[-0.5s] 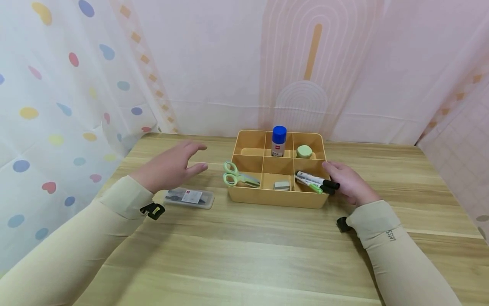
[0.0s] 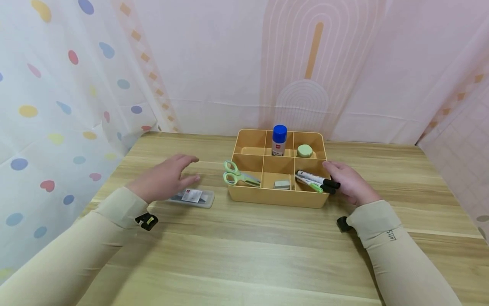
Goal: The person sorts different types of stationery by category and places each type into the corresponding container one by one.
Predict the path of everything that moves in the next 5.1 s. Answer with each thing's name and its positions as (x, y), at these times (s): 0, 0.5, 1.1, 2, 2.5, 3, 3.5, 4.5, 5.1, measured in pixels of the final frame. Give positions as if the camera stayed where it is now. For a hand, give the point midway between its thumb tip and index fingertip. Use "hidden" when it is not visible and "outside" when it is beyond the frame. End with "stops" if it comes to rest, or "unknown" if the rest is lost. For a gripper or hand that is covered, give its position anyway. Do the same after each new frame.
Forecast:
clear plastic compass case with white label: (190, 196) (190, 196) (192, 196) (191, 195) (192, 194) (191, 188) (190, 177) (203, 149) hidden
left hand: (189, 169) (188, 180) (187, 192) (185, 197) (185, 194) (184, 189) (181, 179) (193, 154) unknown

